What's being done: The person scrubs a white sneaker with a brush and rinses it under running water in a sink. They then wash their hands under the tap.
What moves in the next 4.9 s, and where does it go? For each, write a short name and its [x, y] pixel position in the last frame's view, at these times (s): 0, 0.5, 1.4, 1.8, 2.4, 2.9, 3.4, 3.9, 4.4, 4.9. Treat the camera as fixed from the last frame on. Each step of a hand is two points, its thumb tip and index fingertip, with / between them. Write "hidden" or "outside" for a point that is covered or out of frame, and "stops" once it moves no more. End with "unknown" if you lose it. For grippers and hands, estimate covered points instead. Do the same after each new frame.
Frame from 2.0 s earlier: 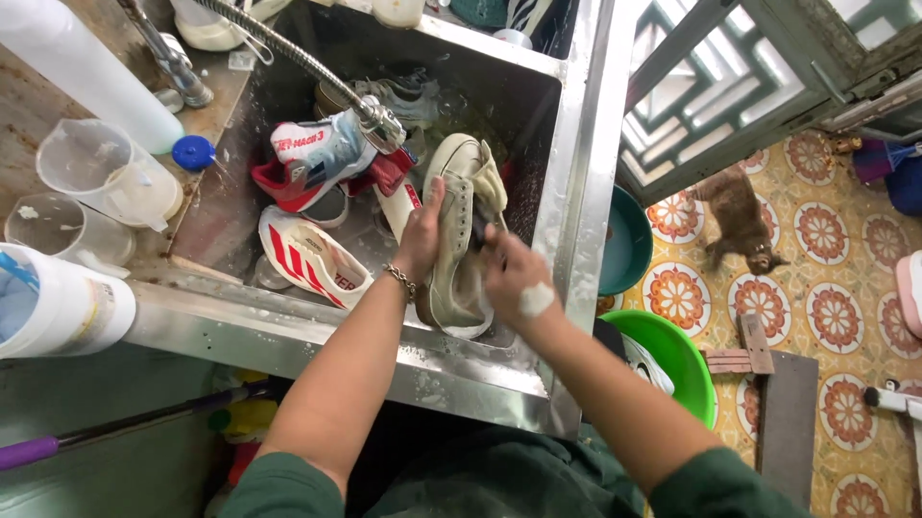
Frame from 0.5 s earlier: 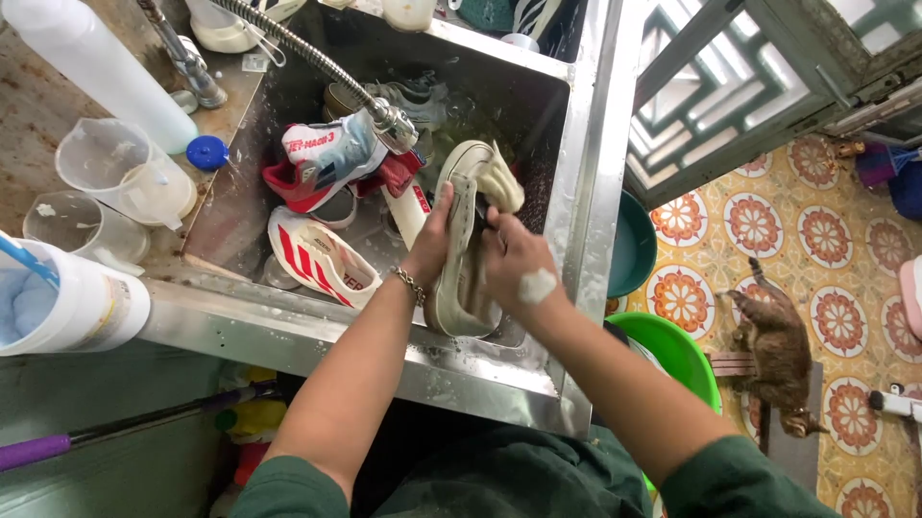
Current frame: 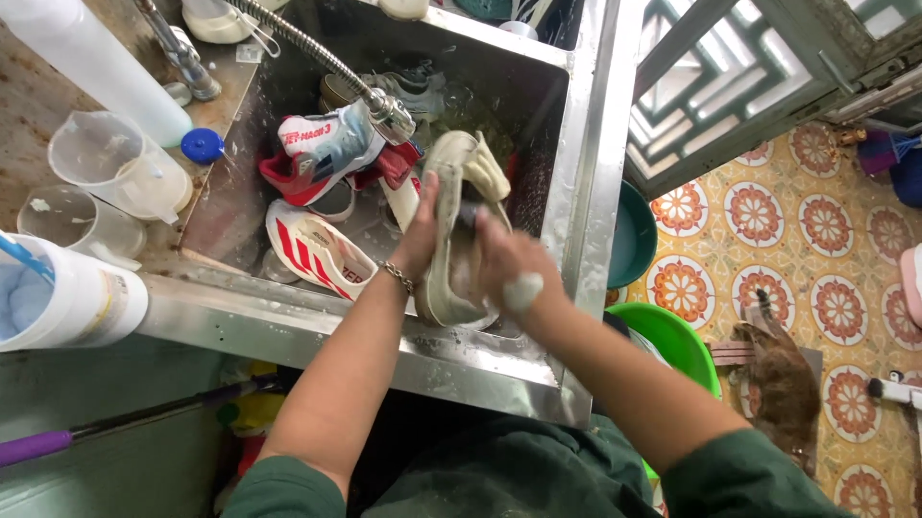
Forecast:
white canvas sneaker: [458, 227] [453, 220] [458, 205] [451, 210] [474, 227] [476, 332] [470, 332] [466, 361] [460, 362] [460, 366]
black scrub brush: [470, 217] [468, 242] [482, 216] [475, 255] [500, 228] [505, 320] [463, 350] [463, 369] [434, 376] [434, 385]
left hand: [427, 172]/[458, 174] [420, 159]/[447, 168] [447, 176]/[458, 161] [456, 180]/[476, 184] [450, 183]/[482, 198] [505, 283]/[509, 288] [440, 417]/[417, 309] [427, 413]/[429, 341] [424, 410]/[423, 343] [428, 403]/[426, 347]
right hand: [469, 250]/[468, 231] [483, 277]/[483, 264] [480, 252]/[478, 248] [481, 265]/[482, 267] [503, 254]/[502, 251] [549, 325]/[531, 324] [513, 352]/[500, 345] [518, 377]/[496, 372] [495, 378]/[475, 377] [487, 383]/[470, 381]

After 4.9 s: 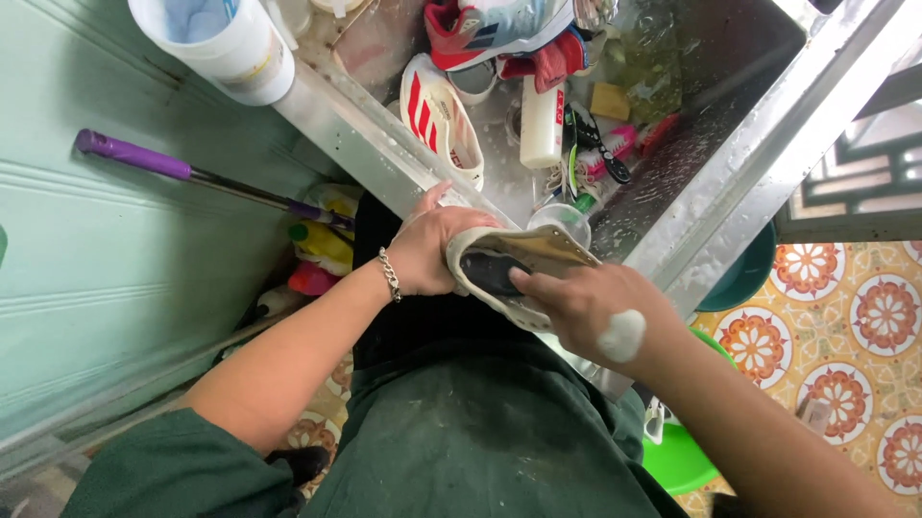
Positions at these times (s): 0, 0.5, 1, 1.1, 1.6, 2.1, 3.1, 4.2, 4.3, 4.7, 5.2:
white canvas sneaker: [521, 273] [528, 273] [534, 273] [545, 273] [549, 272] [556, 274] [592, 240] [604, 222] [597, 228] [596, 206] [571, 196]
black scrub brush: [494, 273] [520, 289] [620, 271] [710, 268] [716, 260] [694, 184] [655, 200] [551, 259] [599, 235] [638, 205] [549, 258]
left hand: [475, 291]/[500, 240] [476, 286]/[500, 238] [466, 291]/[492, 238] [473, 288]/[493, 237] [476, 317]/[494, 223] [576, 271]/[582, 277] [518, 184]/[613, 192] [514, 178]/[623, 187] [509, 177]/[609, 182] [501, 125]/[542, 124] [486, 96]/[489, 98]
right hand: [546, 296]/[528, 288] [566, 308]/[554, 300] [643, 326]/[649, 289] [675, 329]/[708, 289] [633, 294]/[682, 291] [584, 243]/[632, 226] [659, 251]/[664, 239] [594, 280]/[591, 277] [624, 270]/[628, 259] [646, 249]/[652, 235] [592, 275]/[588, 272]

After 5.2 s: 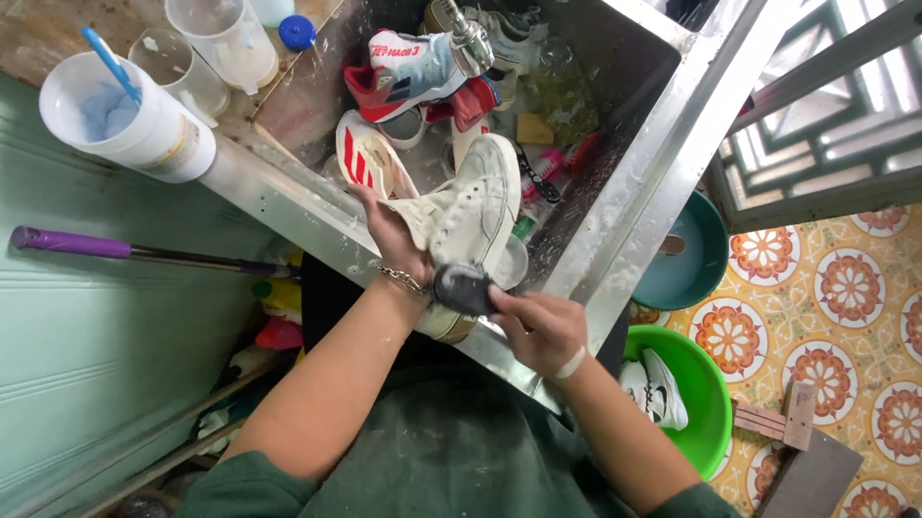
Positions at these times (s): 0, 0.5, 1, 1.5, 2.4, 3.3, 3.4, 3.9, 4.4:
white canvas sneaker: [467, 230] [479, 237] [488, 244] [484, 254] [478, 268] [525, 133] [544, 126] [616, 71] [592, 88]
black scrub brush: [465, 288] [534, 235] [493, 280] [490, 285] [491, 277] [519, 171] [521, 161] [534, 114] hidden
left hand: [356, 158]/[387, 152] [464, 235]/[467, 221] [486, 228]/[497, 223] [473, 321]/[487, 266] [467, 325]/[462, 296] [493, 161]/[493, 135] [448, 115]/[442, 90] outside [497, 108]/[496, 97]
right hand: [508, 298]/[503, 296] [556, 268]/[550, 260] [531, 293]/[528, 285] [520, 308]/[522, 299] [531, 295]/[523, 288] [524, 118]/[540, 111] [533, 106]/[570, 93] [585, 81]/[673, 52] [559, 85]/[642, 54]

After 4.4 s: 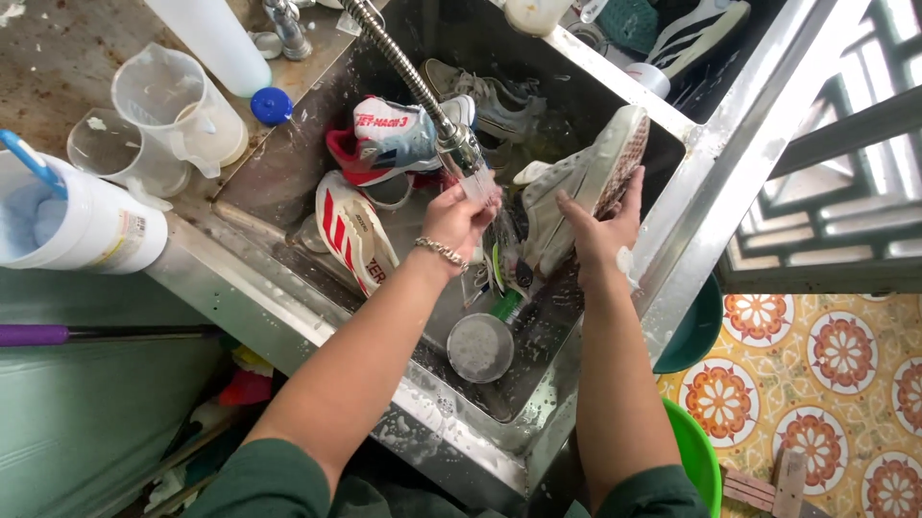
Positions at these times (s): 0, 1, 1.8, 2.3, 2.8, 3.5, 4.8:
white canvas sneaker: [588, 190] [498, 196] [506, 187] [478, 256] [482, 266] [475, 226] [469, 187]
left hand: [485, 196]/[485, 182] [477, 200]/[480, 193] [484, 185]/[481, 177] [478, 247]/[496, 252] [475, 212]/[474, 215] [466, 170]/[459, 186] [452, 154]/[440, 148]
right hand: [553, 186]/[643, 159] [510, 165]/[510, 162] [533, 168]/[528, 164] [521, 203]/[491, 224] [531, 203]/[494, 219] [508, 178]/[488, 200] [505, 208]/[507, 159]

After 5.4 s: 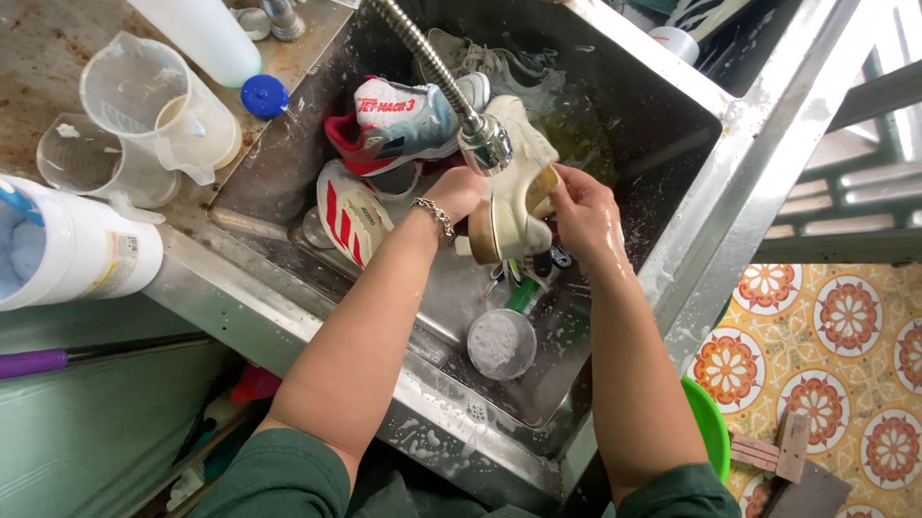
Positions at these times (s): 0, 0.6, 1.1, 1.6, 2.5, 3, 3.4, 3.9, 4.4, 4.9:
white canvas sneaker: [511, 184] [536, 215] [450, 285] [455, 359] [466, 352] [540, 393] [546, 362] [536, 346] [541, 357] [544, 371]
green scrub brush: [523, 294] [523, 294] [523, 294] hidden hidden [659, 362] [667, 424] [619, 487] outside [607, 467]
left hand: [491, 194]/[486, 192] [506, 208]/[510, 208] [483, 350]/[454, 315] [469, 473]/[435, 382] [466, 433]/[456, 431] [559, 471]/[569, 465] [564, 432]/[571, 402] [553, 414]/[566, 394] [565, 434]/[578, 422] [567, 441]/[581, 431]
right hand: [549, 179]/[541, 173] [596, 236]/[568, 239] [512, 258]/[493, 263] [507, 267]/[508, 275] [499, 288]/[498, 266] [762, 399]/[685, 325] [693, 378]/[680, 410] [649, 438]/[647, 458] [599, 445]/[611, 462] [637, 415]/[642, 425]

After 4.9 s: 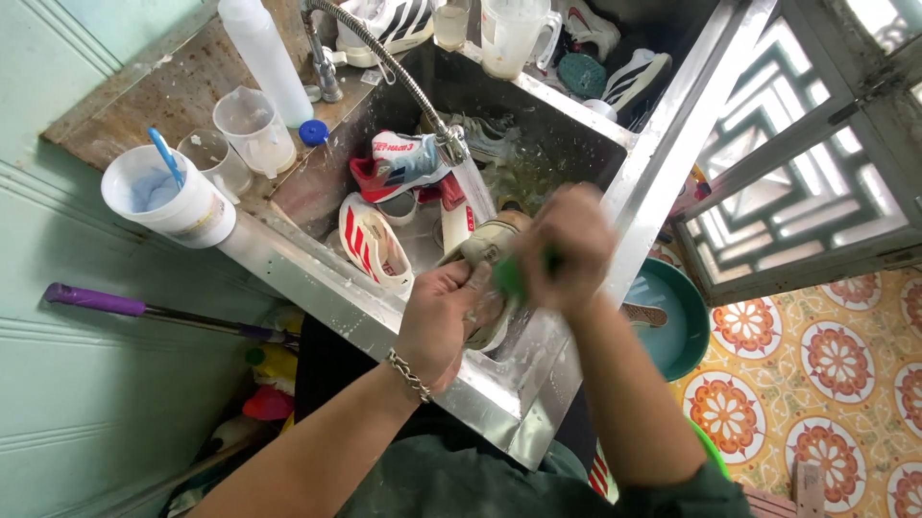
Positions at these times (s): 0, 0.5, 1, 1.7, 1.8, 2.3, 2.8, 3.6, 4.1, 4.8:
white canvas sneaker: [490, 262] [500, 262] [505, 253] [518, 213] [514, 196] [440, 179] [413, 211] [419, 198] stops
green scrub brush: [514, 273] [556, 235] [536, 270] [525, 251] [509, 267] [509, 209] hidden hidden hidden hidden
white shoelaces: hidden hidden hidden hidden hidden [491, 266] [489, 242] [487, 197] [482, 190] [515, 177]
left hand: [490, 259]/[502, 265] [495, 263]/[509, 268] [498, 265]/[512, 269] [505, 239]/[515, 253] [500, 226]/[506, 249] [459, 254]/[445, 253] [454, 299]/[453, 293] [482, 228]/[471, 208] [485, 197]/[490, 182] [458, 186]/[460, 190]
right hand: [526, 232]/[537, 253] [551, 216]/[560, 238] [532, 245]/[544, 266] [540, 214]/[550, 235] [514, 227]/[525, 244] [496, 245]/[500, 245] [494, 281]/[502, 273] [492, 196]/[498, 180] [476, 200]/[480, 174] [516, 193]/[508, 166]

